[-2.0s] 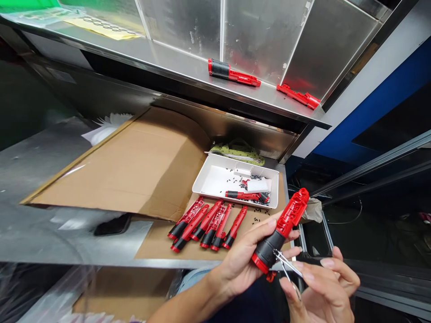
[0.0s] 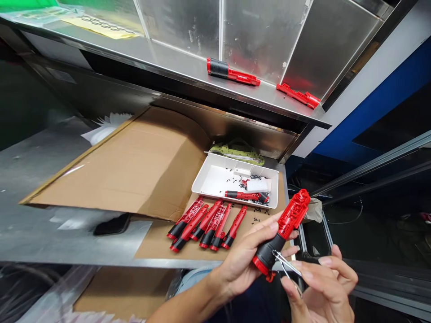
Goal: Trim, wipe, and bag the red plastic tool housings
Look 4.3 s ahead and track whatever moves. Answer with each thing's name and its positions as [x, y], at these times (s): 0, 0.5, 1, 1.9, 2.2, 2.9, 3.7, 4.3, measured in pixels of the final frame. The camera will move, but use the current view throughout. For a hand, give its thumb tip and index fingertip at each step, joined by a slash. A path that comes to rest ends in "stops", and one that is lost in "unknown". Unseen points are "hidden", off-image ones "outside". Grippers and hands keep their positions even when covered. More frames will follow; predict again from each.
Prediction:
red and black tool housing: [282, 231] [262, 216] [250, 232] [233, 241] [237, 244] [241, 245] [245, 245] [231, 237]
small metal clippers: [287, 266] [277, 229] hidden hidden hidden hidden hidden hidden
left hand: [283, 226]/[291, 212] [254, 208]/[271, 207] [246, 212]/[261, 220] [252, 216]/[256, 242] [255, 218]/[254, 249] [257, 220]/[265, 241] [263, 218]/[261, 235] [249, 216]/[261, 236]
right hand: [286, 270]/[296, 282] [275, 230]/[279, 226] [281, 217]/[272, 213] [270, 229]/[268, 224] [266, 232]/[268, 235] [270, 234]/[270, 236] [276, 226]/[273, 226] [285, 231]/[288, 224]

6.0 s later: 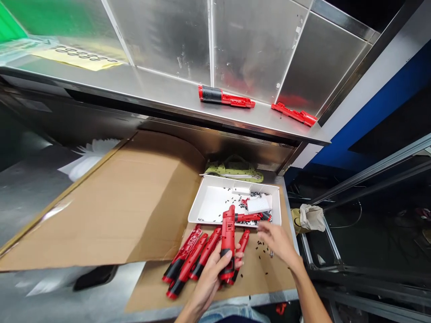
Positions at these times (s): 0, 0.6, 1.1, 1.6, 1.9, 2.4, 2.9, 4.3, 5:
red and black tool housing: [228, 242] [234, 232] [254, 242] [253, 238] [254, 240] [253, 244] [251, 245] [260, 255] [260, 266]
white sponge block: [259, 205] [268, 197] [274, 208] [259, 241] [268, 223] [260, 237] [263, 229] [281, 233] [290, 242]
left hand: [236, 249]/[238, 242] [247, 248]/[233, 224] [245, 233]/[261, 234] [234, 232]/[255, 229] [235, 234]/[252, 226] [236, 233]/[256, 230] [237, 229]/[262, 239] [256, 279]/[262, 253] [245, 293]/[260, 263]
right hand: [257, 235]/[252, 227] [267, 203]/[266, 188] [272, 226]/[271, 207] [266, 243]/[259, 226] [268, 240]/[261, 222] [269, 238]/[262, 222] [270, 234]/[264, 217] [288, 245]/[271, 234] [298, 252]/[276, 249]

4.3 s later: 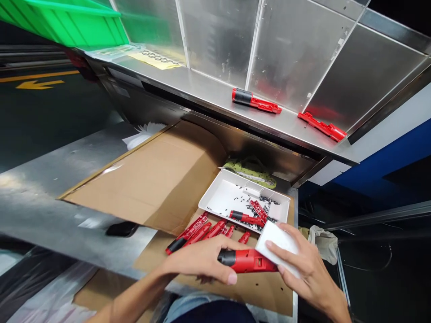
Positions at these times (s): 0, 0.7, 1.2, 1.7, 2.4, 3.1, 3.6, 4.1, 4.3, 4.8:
red and black tool housing: [251, 261] [247, 273] [248, 274] [249, 276] [235, 240] [264, 274] stops
red and black tool housing: [244, 238] [244, 238] [244, 238] [244, 238] [244, 238] [244, 238] [245, 267] [244, 297] [252, 289] [256, 280]
white sponge block: [278, 246] [286, 259] [281, 256] [272, 255] [312, 245] [282, 278] [294, 273] [289, 251] [286, 238] [291, 230]
left hand: [239, 284]/[254, 261] [225, 293]/[249, 270] unknown
right hand: [284, 262]/[267, 243] [293, 275]/[269, 262] [292, 275]/[266, 262] [279, 277]/[259, 260] [311, 256]/[301, 237] [283, 285]/[280, 264] [299, 278]/[295, 258] unknown

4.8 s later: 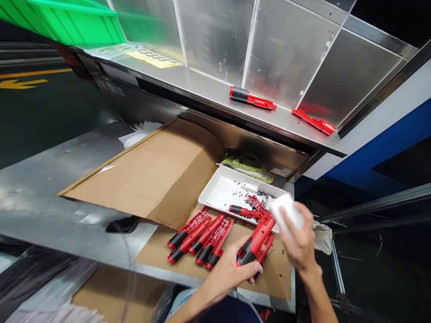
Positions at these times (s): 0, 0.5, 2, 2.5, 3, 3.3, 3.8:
red and black tool housing: [257, 239] [260, 236] [266, 233] [265, 232] stops
white sponge block: [286, 214] [266, 236] [297, 219] [295, 233] [301, 225] [317, 222] [296, 224]
left hand: [265, 267]/[265, 244] [256, 264]/[261, 244] [260, 267]/[265, 244] [255, 263]/[262, 238] [253, 264]/[261, 245] [252, 259]/[259, 236] [258, 249]/[261, 230]
right hand: [277, 235]/[272, 216] [275, 243]/[267, 223] [291, 234]/[288, 215] [291, 253]/[284, 234] [293, 239]/[291, 220] [312, 233]/[315, 214] [291, 240]/[288, 220]

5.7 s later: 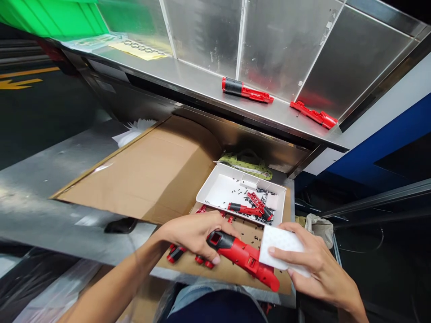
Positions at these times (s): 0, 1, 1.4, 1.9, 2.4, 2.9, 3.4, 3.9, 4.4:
red and black tool housing: [243, 256] [241, 245] [241, 246] [245, 245] stops
red and black tool housing: [227, 231] [227, 231] [227, 231] [206, 270] hidden hidden hidden hidden [253, 277]
white sponge block: [283, 249] [330, 246] [297, 255] [293, 261] [277, 251] [275, 232] [259, 242] [275, 229] [274, 225]
left hand: [222, 278]/[234, 261] [220, 269]/[231, 247] [237, 269]/[238, 246] [217, 258]/[218, 244] [211, 257]/[222, 250] [240, 269]/[252, 271] [246, 236]/[250, 260] [249, 235]/[253, 263] [251, 232]/[263, 232]
right hand: [295, 269]/[270, 256] [344, 262]/[327, 231] [305, 264]/[296, 240] [299, 274]/[292, 243] [278, 266]/[277, 239] [273, 246]/[272, 227] [270, 244]/[265, 226] [274, 247]/[266, 227] [272, 243]/[266, 222]

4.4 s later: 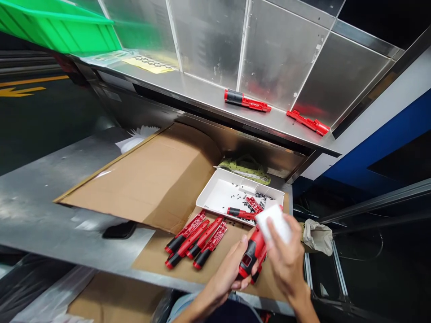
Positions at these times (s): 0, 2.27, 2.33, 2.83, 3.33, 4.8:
red and black tool housing: [255, 246] hidden hidden hidden [324, 302] [242, 259]
white sponge block: [273, 225] hidden hidden hidden outside [280, 243]

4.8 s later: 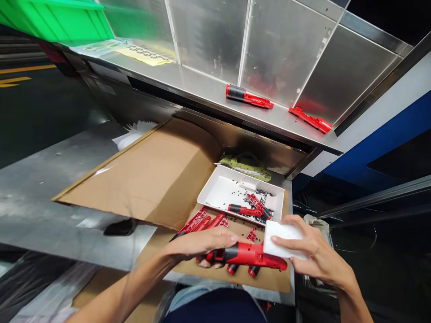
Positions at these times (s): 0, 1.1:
left hand: [245, 241]/[251, 243] [245, 245]/[250, 263]

